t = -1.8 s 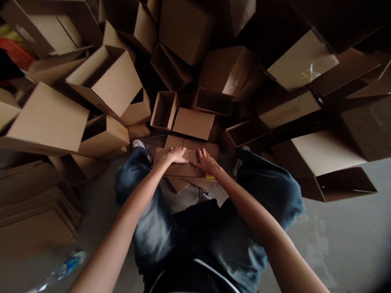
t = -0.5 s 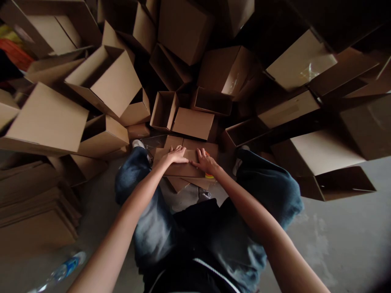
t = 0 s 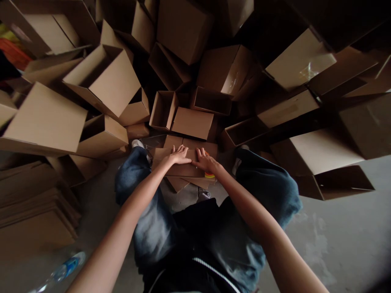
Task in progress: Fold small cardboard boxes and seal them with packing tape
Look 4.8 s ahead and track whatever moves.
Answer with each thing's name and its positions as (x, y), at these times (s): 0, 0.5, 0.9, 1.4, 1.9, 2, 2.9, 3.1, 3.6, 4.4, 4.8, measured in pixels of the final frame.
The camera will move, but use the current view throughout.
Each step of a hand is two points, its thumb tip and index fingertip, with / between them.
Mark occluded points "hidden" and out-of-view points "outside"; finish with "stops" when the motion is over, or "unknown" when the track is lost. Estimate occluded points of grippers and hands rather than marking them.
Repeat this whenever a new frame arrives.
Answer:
left hand: (191, 161)/(188, 149) (190, 161)/(189, 149) (191, 161)/(189, 149) (190, 160)/(175, 145) (190, 159)/(178, 149) (189, 159)/(178, 149) (187, 160)/(176, 147) (187, 160)/(177, 147) (189, 160)/(179, 149) stops

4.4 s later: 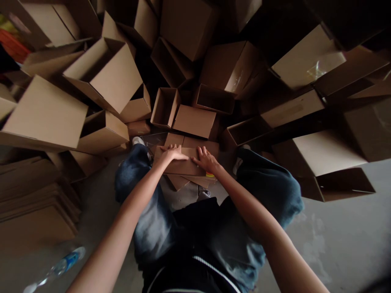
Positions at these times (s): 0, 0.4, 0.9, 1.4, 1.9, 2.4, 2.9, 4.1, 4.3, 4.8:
left hand: (191, 159)/(181, 147) (191, 158)/(181, 147) (191, 157)/(181, 146) (192, 157)/(182, 146) (192, 157)/(183, 146) (191, 155)/(182, 147) (192, 155)/(182, 147) (193, 150)/(193, 146) (193, 150)/(192, 148) (192, 147)/(191, 150)
right hand: (192, 155)/(197, 148) (191, 156)/(197, 149) (192, 156)/(196, 148) (192, 155)/(197, 148) (192, 155)/(197, 148) (191, 155)/(197, 148) (191, 156)/(197, 148) (192, 156)/(197, 148) (194, 155)/(196, 148) (196, 148)/(196, 150)

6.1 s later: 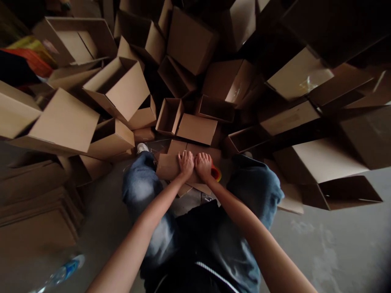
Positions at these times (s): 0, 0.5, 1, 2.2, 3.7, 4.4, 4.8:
left hand: (190, 155)/(190, 155) (191, 158)/(192, 159) (169, 149)/(165, 147) (173, 149)/(173, 149) (189, 156)/(186, 152) (190, 156)/(189, 153) (190, 156)/(189, 158)
right hand: (197, 157)/(196, 159) (196, 160)/(195, 163) (199, 160)/(198, 160) (206, 156)/(206, 159) (204, 159)/(204, 160) (195, 163)/(195, 155) (194, 163)/(194, 157)

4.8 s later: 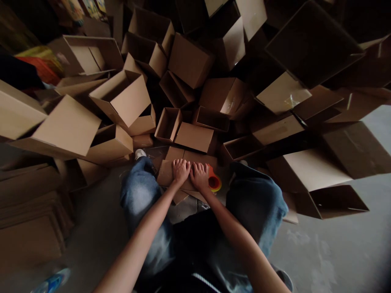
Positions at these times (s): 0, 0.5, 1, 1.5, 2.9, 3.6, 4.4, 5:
left hand: (187, 162)/(187, 164) (188, 164)/(188, 165) (188, 173)/(190, 163) (189, 171)/(186, 158) stops

